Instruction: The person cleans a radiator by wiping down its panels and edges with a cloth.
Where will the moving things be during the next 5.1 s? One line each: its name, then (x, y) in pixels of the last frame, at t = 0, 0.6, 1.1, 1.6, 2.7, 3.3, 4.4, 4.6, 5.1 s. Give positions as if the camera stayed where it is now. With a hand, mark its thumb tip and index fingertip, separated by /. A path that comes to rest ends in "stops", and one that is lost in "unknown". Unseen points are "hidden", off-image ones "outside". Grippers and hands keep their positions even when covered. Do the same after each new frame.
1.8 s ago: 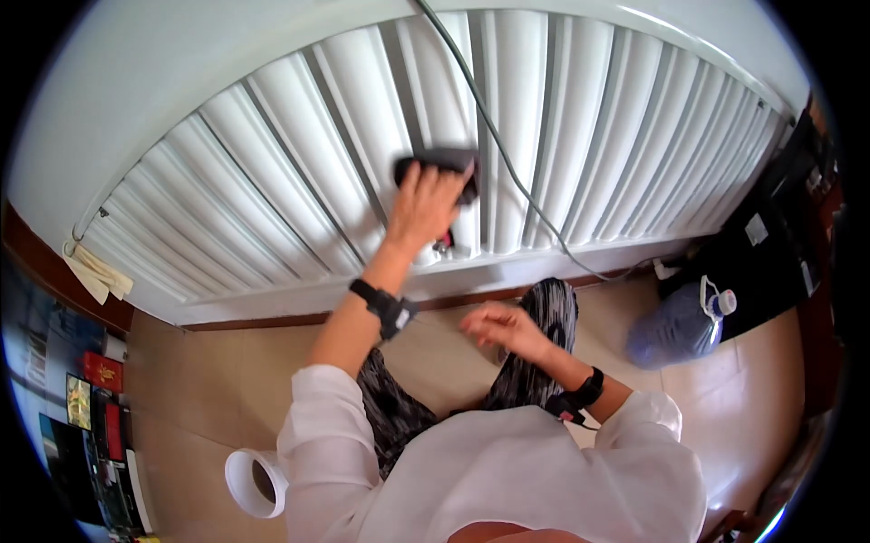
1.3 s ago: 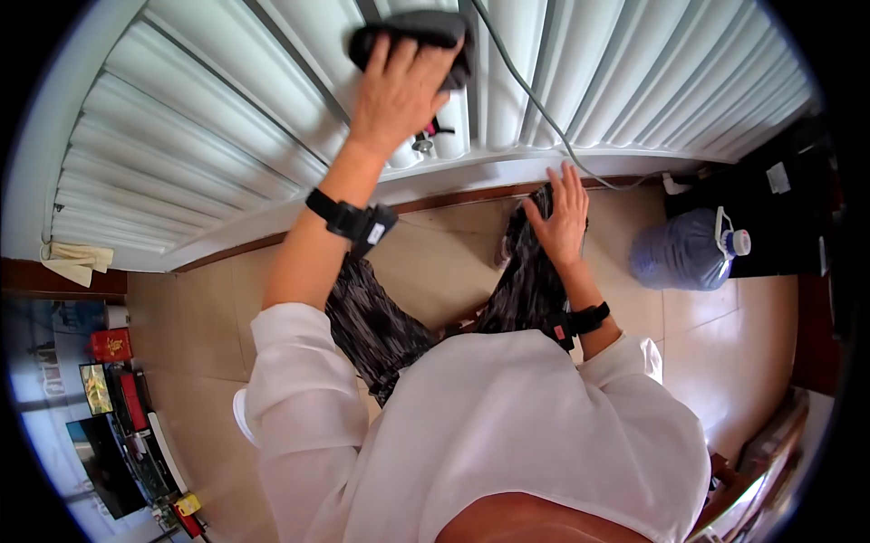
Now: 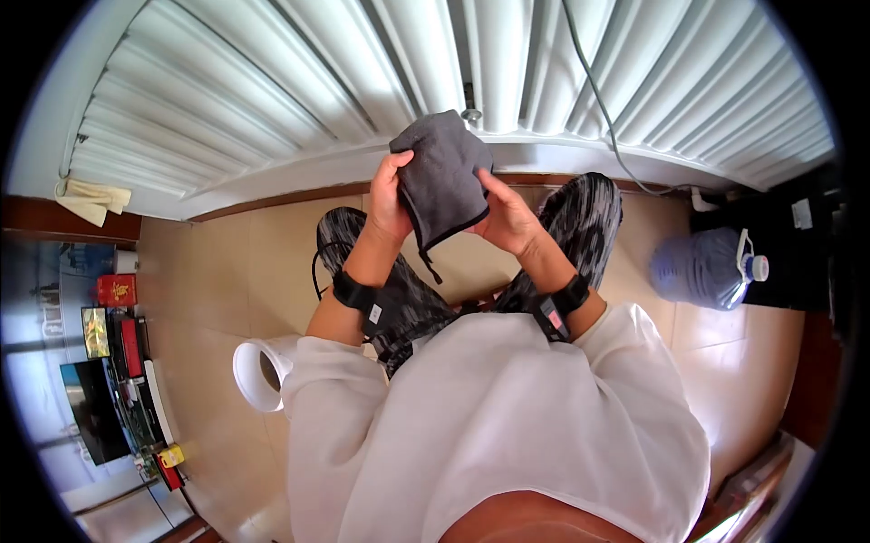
dark gray cleaning cloth: (442, 176) (437, 189) (435, 177) (400, 144) outside (378, 80) (412, 38) outside (434, 102)
left hand: (408, 150)/(436, 144) (402, 166)/(399, 159) (405, 123)/(389, 110) (372, 122)/(391, 110) outside (405, 83)/(370, 66) (403, 24)/(353, 13) unknown
right hand: (488, 164)/(454, 166) (472, 149)/(480, 144) (448, 158)/(441, 155) (470, 187)/(451, 153) (588, 208)/(611, 185) unknown

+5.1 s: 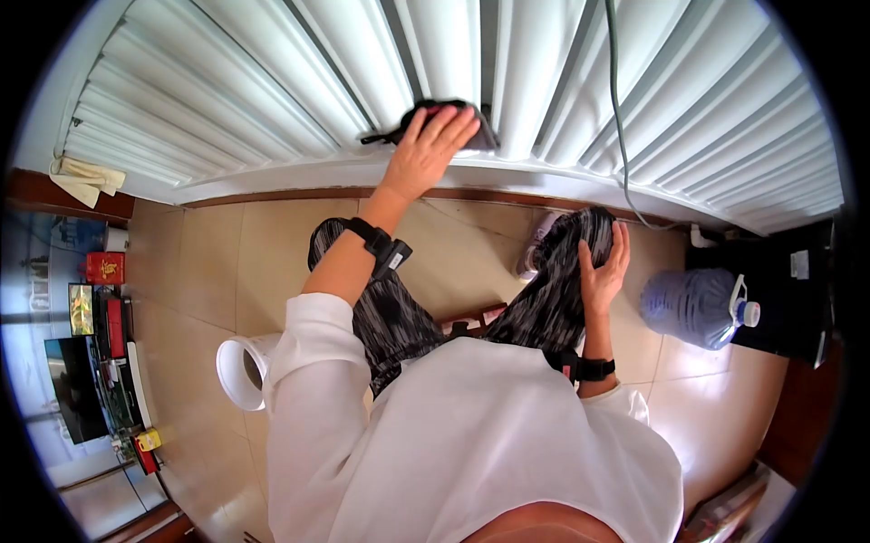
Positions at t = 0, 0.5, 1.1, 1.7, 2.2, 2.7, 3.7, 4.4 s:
dark gray cleaning cloth: (449, 122) (412, 161) outside (332, 125) (296, 73) (302, 74) (199, 85) (309, 139)
left hand: (448, 142)/(475, 120) (414, 180)/(434, 165) (182, 3)/outside (349, 126)/(315, 107) (312, 59)/(252, 55) (336, 70)/(279, 59) (184, 82)/(164, 83) (317, 127)/(271, 131)

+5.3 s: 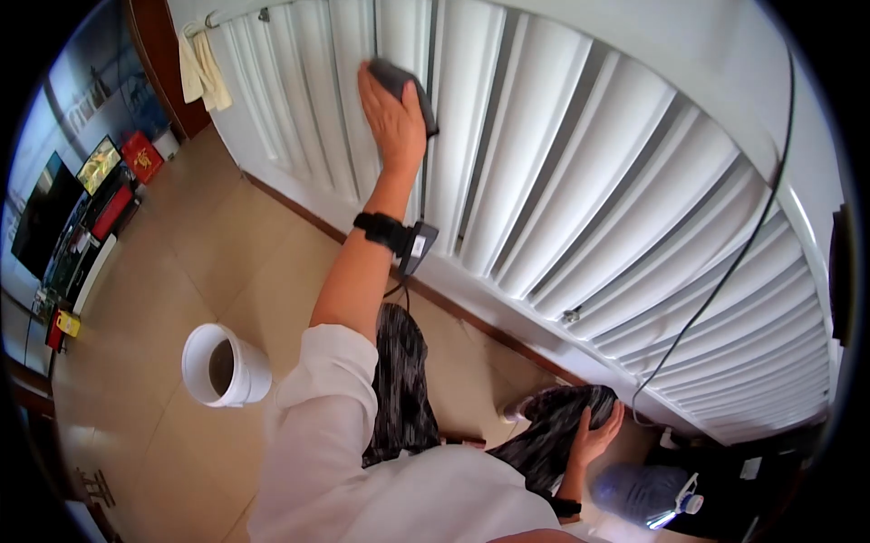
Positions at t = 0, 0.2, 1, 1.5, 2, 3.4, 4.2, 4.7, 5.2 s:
dark gray cleaning cloth: (405, 92) (403, 177) (405, 43) (402, 178) (440, 201) (497, 184) (485, 246) (466, 285) (387, 194)
left hand: (411, 85)/(368, 68) (410, 170)/(378, 152) (429, 34)/(383, 5) (413, 172)/(380, 155) (446, 195)/(410, 185) (524, 196)/(498, 157) (493, 262)/(508, 242) (460, 297)/(480, 282) (379, 173)/(380, 169)

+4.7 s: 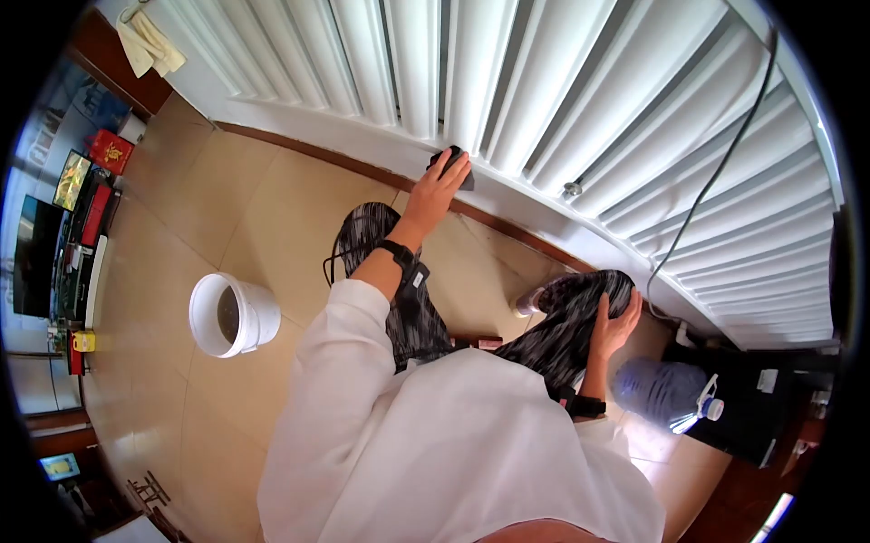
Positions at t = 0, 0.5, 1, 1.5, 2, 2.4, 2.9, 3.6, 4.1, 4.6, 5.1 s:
dark gray cleaning cloth: (454, 167) (351, 84) outside (333, 74) (347, 100) outside (284, 43) (324, 101) (217, 34) (243, 20) (287, 97)
left hand: (450, 181)/(469, 162) (338, 65)/(340, 63) outside (349, 71)/(308, 63) (333, 85)/(327, 96) outside (300, 35)/(260, 34) (333, 112)/(307, 105) (219, 25)/(212, 29) (254, 15)/(226, 17) (298, 93)/(276, 101)

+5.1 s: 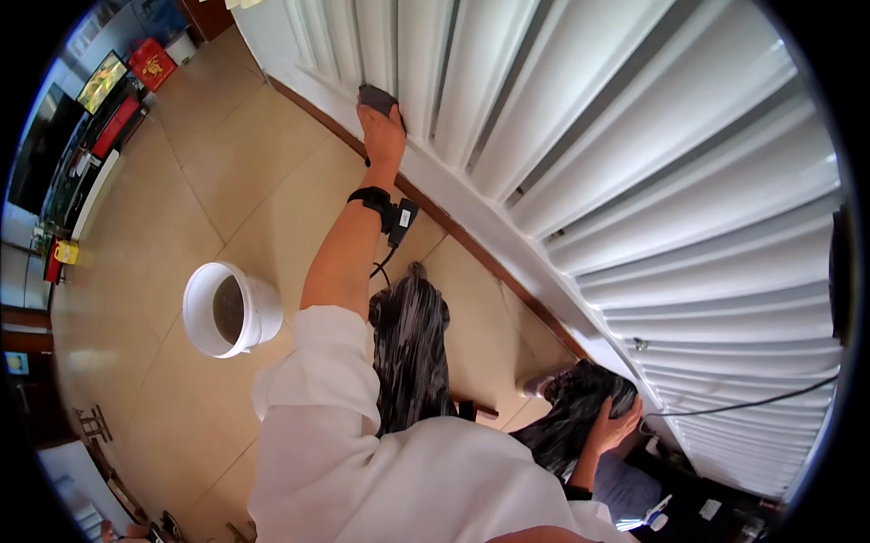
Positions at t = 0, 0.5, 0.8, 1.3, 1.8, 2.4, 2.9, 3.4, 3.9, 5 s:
dark gray cleaning cloth: (381, 105) (431, 153) (471, 187) (559, 286) (569, 392) (641, 382) (603, 360) (652, 381) (640, 401) (662, 398)
left hand: (398, 107)/(364, 103) (437, 173)/(424, 148) (471, 205)/(467, 180) (551, 303)/(565, 280) (571, 377)/(574, 380) (567, 387)/(564, 360) (562, 378)/(562, 356) (569, 376)/(572, 364) (557, 377)/(559, 365) unknown
right hand: (612, 399)/(640, 396) (612, 407)/(640, 403) (614, 410)/(640, 408) (613, 415)/(643, 414) (568, 409)/(560, 386) (625, 383)/(647, 381) (595, 369)/(613, 356) (634, 395)/(659, 389) (637, 409)/(659, 399) (648, 410)/(678, 398)

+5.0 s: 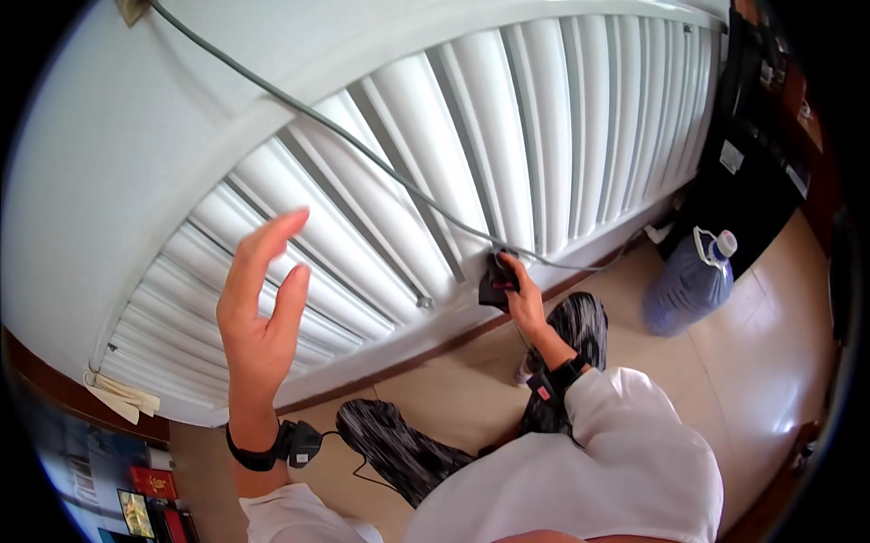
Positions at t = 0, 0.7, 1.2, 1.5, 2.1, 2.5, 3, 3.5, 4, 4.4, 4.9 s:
dark gray cleaning cloth: (498, 280) (585, 278) (612, 157) (602, 229) (645, 201) (642, 129) (625, 218) (684, 76) (657, 146) (644, 206) (694, 88)
left hand: (299, 264)/(296, 216) (482, 37)/(435, 9) (453, 52)/outside (458, 48)/outside (463, 45)/outside (441, 46)/(405, 4) (442, 44)/outside (460, 50)/(418, 6) (409, 52)/(380, 10) (419, 50)/(384, 7) (466, 53)/(423, 11)
right hand: (510, 295)/(504, 259) (596, 281)/(585, 266) (622, 173)/(625, 143) (609, 237)/(608, 210) (649, 197)/(645, 178) (647, 144)/(647, 116) (631, 219)/(627, 203) (688, 84)/(692, 64) (663, 156)/(665, 133) (653, 209)/(646, 195) (694, 94)/(705, 77)

